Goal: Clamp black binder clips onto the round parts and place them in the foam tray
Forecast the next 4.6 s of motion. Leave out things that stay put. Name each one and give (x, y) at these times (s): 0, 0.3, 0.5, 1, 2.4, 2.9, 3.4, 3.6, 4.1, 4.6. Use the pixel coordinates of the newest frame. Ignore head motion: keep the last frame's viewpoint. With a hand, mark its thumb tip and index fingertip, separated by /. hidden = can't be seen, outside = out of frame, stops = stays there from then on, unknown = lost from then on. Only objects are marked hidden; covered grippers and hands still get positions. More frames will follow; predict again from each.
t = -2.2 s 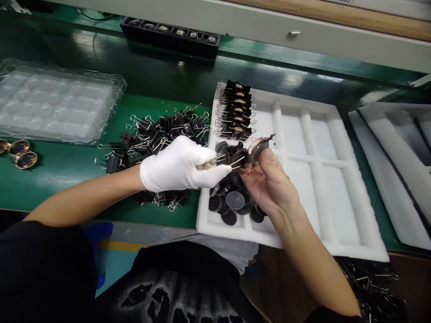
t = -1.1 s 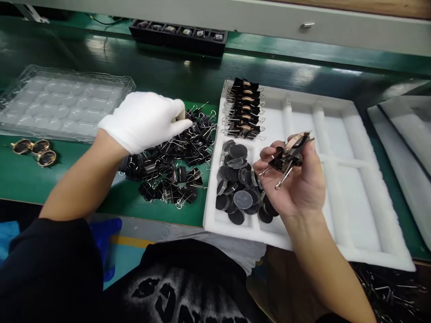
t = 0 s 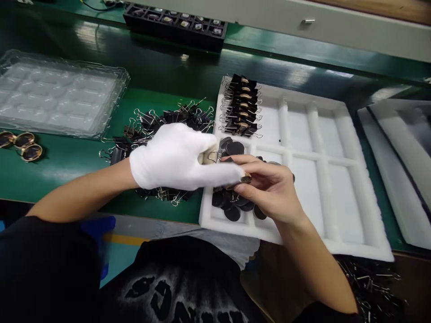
rose-gold watch case with black pad: (242, 178) (238, 177) (247, 168) (243, 163) (216, 144) (221, 142) (227, 141) (225, 147) (243, 134) (272, 125)
black binder clip: hidden hidden (243, 181) hidden hidden hidden hidden hidden hidden (295, 135)
black binder clip: (222, 157) (224, 161) (224, 150) hidden hidden hidden (219, 130) (217, 135) (234, 119) (255, 128)
left hand: (234, 166)/(200, 165) (229, 168)/(195, 166) (221, 153)/(198, 154) (262, 109)/(242, 121) unknown
right hand: (231, 187)/(233, 175) (230, 181)/(232, 170) (241, 170)/(241, 162) (232, 166)/(236, 153) (198, 144)/(198, 140) (202, 144)/(211, 155) (208, 143)/(216, 134) (206, 150)/(218, 176) (237, 133)/(228, 137) (263, 143)/(261, 120)

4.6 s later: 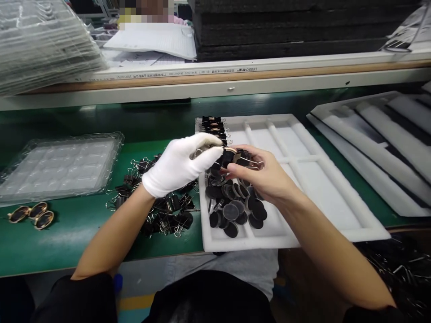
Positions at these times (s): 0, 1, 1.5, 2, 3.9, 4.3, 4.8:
rose-gold watch case with black pad: (230, 154) (244, 126) (245, 118) (241, 120) (234, 123) stops
black binder clip: (244, 159) (254, 126) hidden hidden (240, 122) stops
black binder clip: (221, 158) (235, 129) (237, 121) (233, 123) (228, 124) stops
rose-gold watch case: (44, 220) (44, 220) (44, 220) (44, 220) (88, 214) (97, 204) (86, 187)
left hand: (220, 148)/(221, 147) (130, 171)/(131, 143) (106, 169)/(105, 148) (110, 170)/(111, 151) (94, 215)/(78, 209) (107, 205)/(93, 206) (100, 187)/(85, 183)
right hand: (225, 169)/(224, 152) (242, 130)/(240, 126) (238, 117)/(239, 118) (233, 120)/(233, 119) (249, 156)/(244, 145) (235, 200)/(229, 193) (241, 177)/(237, 177)

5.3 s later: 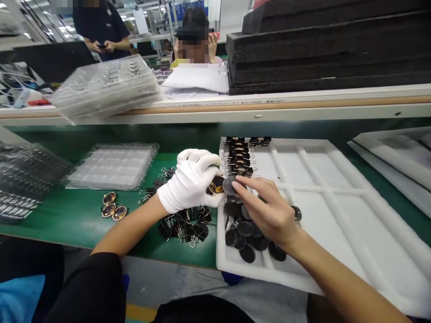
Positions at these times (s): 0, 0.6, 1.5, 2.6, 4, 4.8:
rose-gold watch case: (215, 185) (230, 192) (236, 198) (234, 212) (240, 215) (251, 188)
black round pad: (230, 186) (233, 189) (238, 197) (234, 211) (239, 218) (251, 189)
black binder clip: hidden hidden hidden (224, 202) (229, 201) (238, 193)
left hand: (225, 190)/(217, 175) (228, 189)/(225, 172) (209, 189)/(200, 189) (214, 208)/(228, 204) (226, 209)/(204, 204) (231, 200)/(208, 199)
right hand: (245, 192)/(233, 182) (233, 193)/(234, 184) (235, 198)/(236, 193) (233, 212)/(232, 204) (239, 217)/(239, 209) (246, 191)/(249, 183)

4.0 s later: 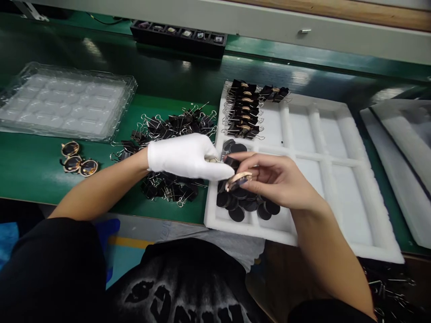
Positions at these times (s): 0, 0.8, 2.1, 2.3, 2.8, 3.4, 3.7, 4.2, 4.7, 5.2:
rose-gold watch case: (239, 180) (260, 149) (200, 86) (188, 128) (205, 186) (224, 184) (233, 141) (232, 140) (238, 136) (275, 124)
black round pad: (240, 184) (260, 150) (199, 85) (186, 127) (204, 186) (223, 185) (233, 142) (232, 142) (238, 140) (274, 128)
black binder clip: (230, 163) (244, 154) (183, 90) (174, 111) (203, 173) (213, 172) (219, 141) (236, 135) (251, 129) (265, 124)
black binder clip: hidden hidden hidden (207, 156) (224, 142) (242, 150) (247, 143) (240, 143) (248, 144) (288, 126)
left hand: (224, 173)/(196, 166) (232, 162)/(203, 159) (179, 35)/(185, 98) (170, 27)/(189, 110) (233, 151)/(193, 155) (244, 139)/(208, 164) (238, 124)/(209, 143) (229, 127)/(214, 129) (236, 142)/(222, 127) (198, 137)/(208, 115)
right hand: (240, 183)/(241, 174) (254, 152)/(258, 143) (208, 160)/(210, 167) (212, 147)/(211, 155) (247, 110)/(222, 141) (284, 99)/(246, 143) (282, 98)/(258, 138) (274, 104)/(252, 138) (281, 91)/(244, 133) (272, 120)/(268, 118)

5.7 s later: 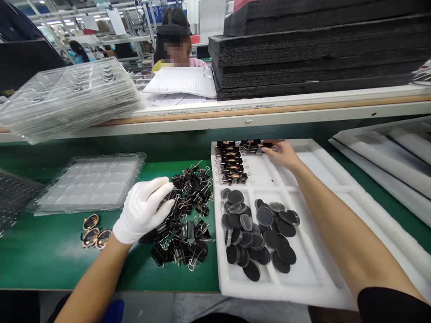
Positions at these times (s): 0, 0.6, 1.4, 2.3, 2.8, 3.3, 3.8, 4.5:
rose-gold watch case: (267, 146) (261, 148) (260, 148) (254, 153) stops
black binder clip: (257, 148) (252, 151) (250, 150) (248, 154) stops
black binder clip: (275, 148) (270, 151) (268, 151) (261, 152) stops
rose-gold watch case: (104, 240) (104, 240) (104, 240) (104, 240) (125, 223) (125, 224) (129, 251) (131, 258)
left hand: (168, 198)/(174, 186) (169, 199)/(176, 190) (171, 202)/(179, 191) (112, 246)/(104, 228) (122, 230)/(119, 219) (132, 222)/(129, 219) (124, 210)/(127, 211) (137, 266)/(135, 238)

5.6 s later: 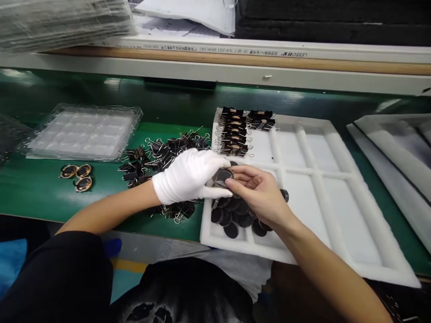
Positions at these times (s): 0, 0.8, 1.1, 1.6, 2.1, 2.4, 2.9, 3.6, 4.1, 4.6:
rose-gold watch case: (222, 179) (151, 150) (175, 175) (180, 181) (178, 177) (178, 178) (174, 165) (180, 168) (179, 161) (233, 153)
black round pad: (224, 178) (155, 151) (177, 178) (181, 183) (180, 179) (180, 181) (177, 167) (182, 170) (182, 162) (233, 153)
black binder clip: hidden (203, 157) (188, 160) (193, 175) (192, 171) (195, 172) (194, 169) (196, 169) (193, 164) (245, 158)
left hand: (229, 190)/(222, 169) (157, 150)/(157, 148) (179, 178)/(182, 176) (187, 184)/(185, 186) (185, 178)/(184, 183) (185, 177)/(183, 182) (179, 163)/(179, 158) (186, 167)/(187, 169) (186, 160)/(189, 161) (194, 168)/(189, 175)
right hand: (223, 180)/(224, 171) (207, 154)/(207, 154) (194, 162)/(201, 165) (186, 154)/(201, 178) (190, 156)/(203, 178) (196, 154)/(200, 177) (200, 143)/(208, 174) (204, 145)/(205, 173) (191, 153)/(195, 167) (238, 156)/(234, 155)

